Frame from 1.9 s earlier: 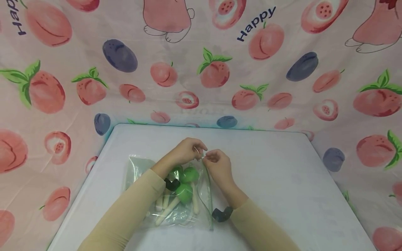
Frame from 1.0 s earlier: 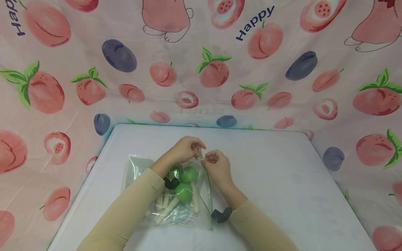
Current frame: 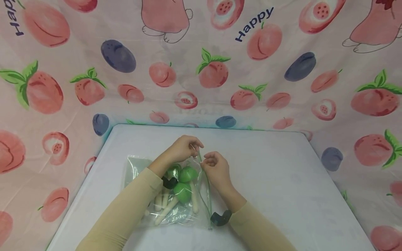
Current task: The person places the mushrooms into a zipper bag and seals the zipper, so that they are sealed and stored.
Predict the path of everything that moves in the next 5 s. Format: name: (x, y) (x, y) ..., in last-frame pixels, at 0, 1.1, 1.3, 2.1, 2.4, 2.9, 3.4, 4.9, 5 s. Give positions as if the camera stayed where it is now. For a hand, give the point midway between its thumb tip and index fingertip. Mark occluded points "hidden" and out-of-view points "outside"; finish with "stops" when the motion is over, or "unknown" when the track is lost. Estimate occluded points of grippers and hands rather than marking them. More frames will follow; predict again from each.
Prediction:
clear zipper bag of green-capped mushrooms: (170, 192) (168, 191) (169, 190) (168, 189) (168, 188) (168, 188) (168, 186) (167, 183) (167, 183)
left hand: (200, 150) (197, 146) (196, 146) (195, 144) (194, 143) (192, 141) unknown
right hand: (204, 160) (204, 162) (204, 163) (204, 164) (204, 164) (204, 165) (204, 165) (207, 168) (207, 168)

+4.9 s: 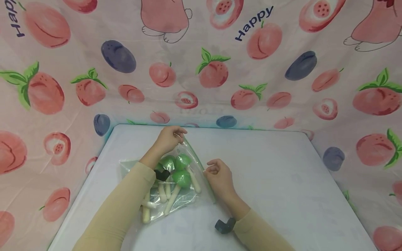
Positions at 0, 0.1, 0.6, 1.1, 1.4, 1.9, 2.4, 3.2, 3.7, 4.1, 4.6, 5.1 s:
clear zipper bag of green-capped mushrooms: (167, 183) (167, 183) (167, 182) (167, 181) (167, 181) (167, 180) (167, 181) (168, 181) (169, 182) (172, 184) (175, 186) (176, 187)
left hand: (186, 136) (185, 136) (184, 135) (183, 134) (183, 134) (182, 133) (182, 133) (182, 134) (187, 135) (192, 138) (197, 141) (198, 145)
right hand: (207, 167) (207, 168) (209, 169) (210, 171) (211, 173) (214, 176) (216, 178) (219, 184) (219, 182) (217, 174) (214, 165) (212, 165)

